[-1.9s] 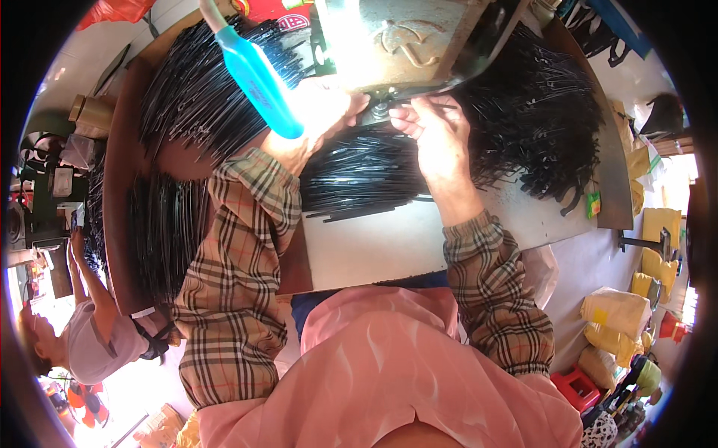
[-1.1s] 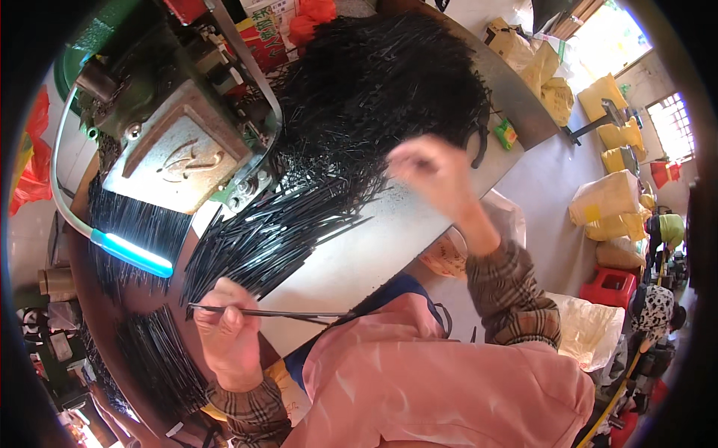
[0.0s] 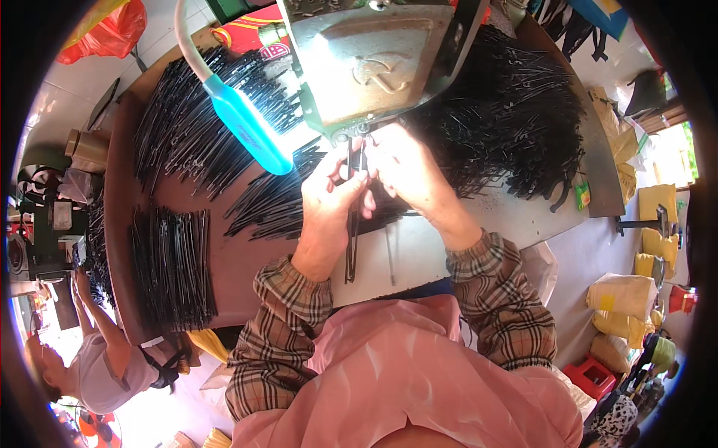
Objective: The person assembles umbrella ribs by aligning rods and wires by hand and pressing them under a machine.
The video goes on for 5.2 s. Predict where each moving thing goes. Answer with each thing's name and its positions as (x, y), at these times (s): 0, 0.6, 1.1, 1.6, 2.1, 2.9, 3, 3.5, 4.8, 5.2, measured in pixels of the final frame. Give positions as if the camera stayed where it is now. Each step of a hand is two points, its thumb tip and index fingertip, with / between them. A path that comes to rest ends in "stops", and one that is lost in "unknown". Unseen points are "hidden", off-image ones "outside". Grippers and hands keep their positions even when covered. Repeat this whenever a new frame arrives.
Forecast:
black folding umbrella rib assembly: (353, 208) (352, 209) (357, 198) (351, 202) (343, 197) (351, 187) (352, 187) (356, 186) (360, 191) (320, 231)
thin black umbrella rib rod: (385, 215) (383, 216) (390, 211) (391, 212) (362, 211) (369, 203) (373, 201) (378, 201) (387, 204) (333, 236)
left hand: (364, 175)/(358, 144) (363, 169)/(360, 144) (368, 158)/(365, 135) (361, 190)/(364, 173) (354, 203)/(362, 196) (362, 191)/(368, 186) (363, 190)/(371, 185) (367, 190)/(376, 181) (365, 185)/(377, 179) (325, 233)/(336, 234)
right hand: (370, 152)/(368, 149) (369, 153)/(363, 157) (372, 135)/(366, 144) (368, 131)/(369, 145) (364, 147)/(357, 150) (366, 138)/(363, 144) (366, 137)/(364, 144) (367, 136)/(364, 143) (368, 132)/(367, 146) (332, 192)/(336, 194)

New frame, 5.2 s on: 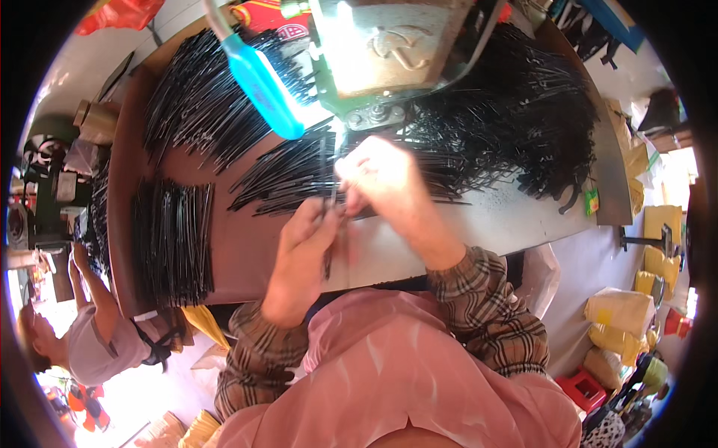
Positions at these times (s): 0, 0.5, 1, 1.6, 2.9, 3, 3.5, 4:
short black channel rod: hidden (371, 213) (364, 220) (364, 215) (357, 143) stops
thin hooked wire: hidden hidden hidden (487, 157) (393, 148) (385, 150) (377, 130) (379, 128)
left hand: (335, 209)/(346, 212) (268, 229)/(263, 216) (367, 224)/(372, 216) (379, 209)/(379, 198) (372, 137)/(370, 141) (368, 138)/(366, 143) (358, 139)/(358, 138) (361, 143)/(359, 135)
right hand: (347, 167)/(351, 171) (395, 220)/(402, 214) (455, 179)/(463, 170) (485, 146)/(490, 143) (411, 148)/(413, 141) (399, 155)/(396, 146) (392, 136)/(386, 129) (398, 137)/(388, 124)

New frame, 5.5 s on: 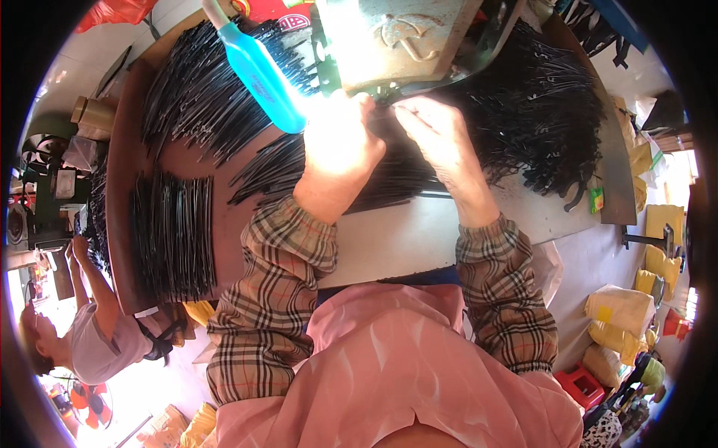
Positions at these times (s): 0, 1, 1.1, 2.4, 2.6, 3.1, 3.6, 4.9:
short black channel rod: (379, 110) (432, 139) (428, 140) (409, 149) (406, 153) (413, 135) (415, 133) (423, 117)
thin hooked wire: (394, 106) (406, 150) (401, 153) (383, 125) (383, 122) hidden hidden hidden
black folding umbrella rib assembly: hidden hidden hidden (334, 137) (338, 137) (348, 123) (358, 118) (366, 126)
left hand: (362, 121)/(372, 108) (296, 109)/(284, 93) (277, 103)/(265, 86) (366, 131)/(362, 131) (368, 132)/(364, 127) (368, 117)/(366, 104) (364, 129)/(374, 106) (371, 134)/(365, 130)
right hand: (399, 112)/(395, 111) (427, 135)/(420, 135) (422, 138)/(418, 140) (387, 137)/(384, 141) (388, 135)/(384, 140) (395, 119)/(387, 122) (403, 117)/(391, 123) (414, 108)/(415, 113)

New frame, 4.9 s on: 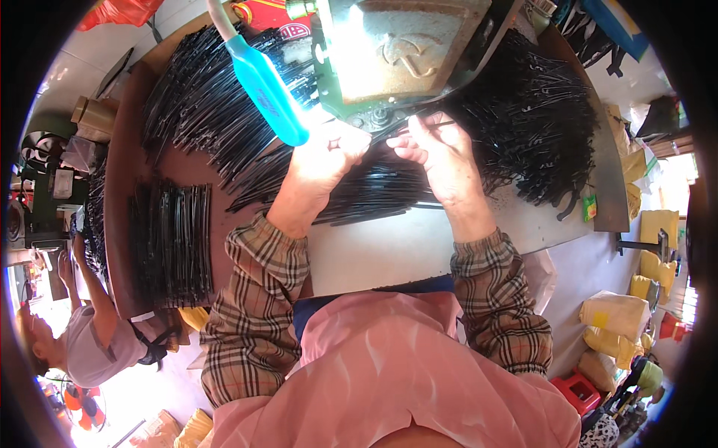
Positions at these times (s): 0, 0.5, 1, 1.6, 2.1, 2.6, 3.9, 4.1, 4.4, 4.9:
short black channel rod: (421, 129) (420, 118) (423, 108) (423, 107) (420, 110) (421, 109) hidden hidden hidden hidden
black folding umbrella rib assembly: (365, 137) (369, 124) (374, 111) (375, 107) (374, 108) (375, 106) (378, 220) (369, 220) (369, 210) (365, 199)
left hand: (370, 144)/(364, 141) (362, 134)/(366, 123) (371, 111)/(372, 110) (372, 111)/(370, 111) (372, 108)/(366, 114) (372, 108)/(362, 113) (386, 197)/(386, 171) (382, 194)/(379, 164) (384, 173)/(377, 145) (381, 160)/(375, 133)
right hand: (412, 120)/(413, 124) (413, 107)/(416, 111) (420, 101)/(421, 104) (421, 100)/(421, 102) (420, 101)/(418, 102) (416, 101)/(418, 104) (550, 172)/(554, 163) (549, 171)/(551, 164) (484, 168)/(485, 158) (383, 145)/(377, 144)

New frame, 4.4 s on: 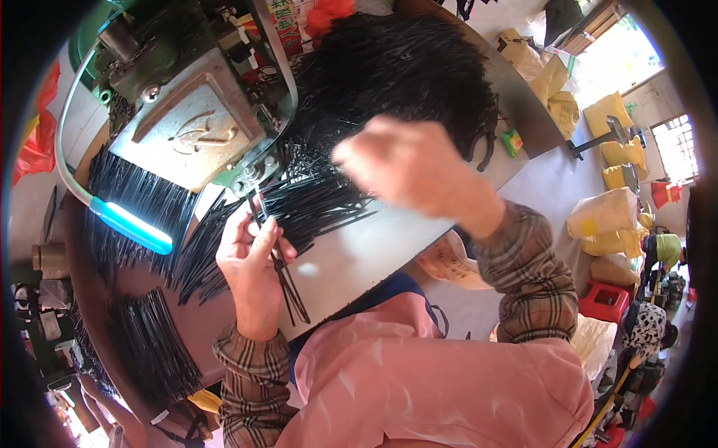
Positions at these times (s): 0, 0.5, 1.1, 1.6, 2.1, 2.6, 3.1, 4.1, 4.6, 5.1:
black folding umbrella rib assembly: (277, 260) (275, 249) (276, 247) (275, 238) (271, 240) (261, 242) (267, 232) stops
thin black umbrella rib rod: hidden (306, 250) (302, 248) (301, 239) (305, 240) (295, 237) (286, 238) (289, 231) (292, 231) (299, 227)
left hand: (272, 223)/(260, 198) (270, 210)/(258, 186) (269, 204)/(260, 181) (264, 187)/(259, 169) (262, 198)/(261, 180) (270, 243)/(273, 241) (277, 235)/(281, 230) (270, 224)/(276, 218) (268, 224)/(273, 225) (266, 222)/(275, 217)
right hand: (360, 170)/(354, 161) (267, 194)/(264, 195) (267, 188)/(268, 192) (260, 170)/(262, 179) (259, 168)/(262, 179) (261, 175)/(262, 180) (260, 184)/(261, 189) (260, 173)/(259, 182) stops

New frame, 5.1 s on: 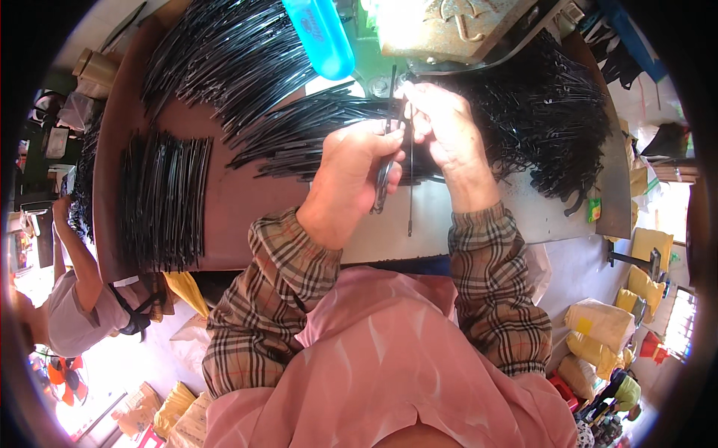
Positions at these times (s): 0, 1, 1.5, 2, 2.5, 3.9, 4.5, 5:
black folding umbrella rib assembly: (388, 140) (347, 154) hidden hidden hidden hidden hidden hidden
thin black umbrella rib rod: (412, 160) (358, 194) hidden hidden hidden hidden hidden hidden
short black channel rod: hidden hidden hidden hidden (372, 186) (369, 167) (377, 130) (371, 121)
thin hooked wire: hidden hidden hidden hidden hidden (510, 147) (410, 130) (402, 112)
left hand: (398, 135)/(405, 136) (350, 178)/(354, 172) (196, 198)/(177, 170) (207, 185)/(194, 161) (367, 210)/(389, 192) (378, 173)/(382, 162) (394, 128)/(394, 125) (379, 125)/(380, 111)
right hand: (411, 86)/(403, 98) (374, 122)/(373, 126) outside outside (422, 191)/(423, 186) (522, 164)/(526, 164) (424, 147)/(420, 142) (419, 118)/(413, 111)

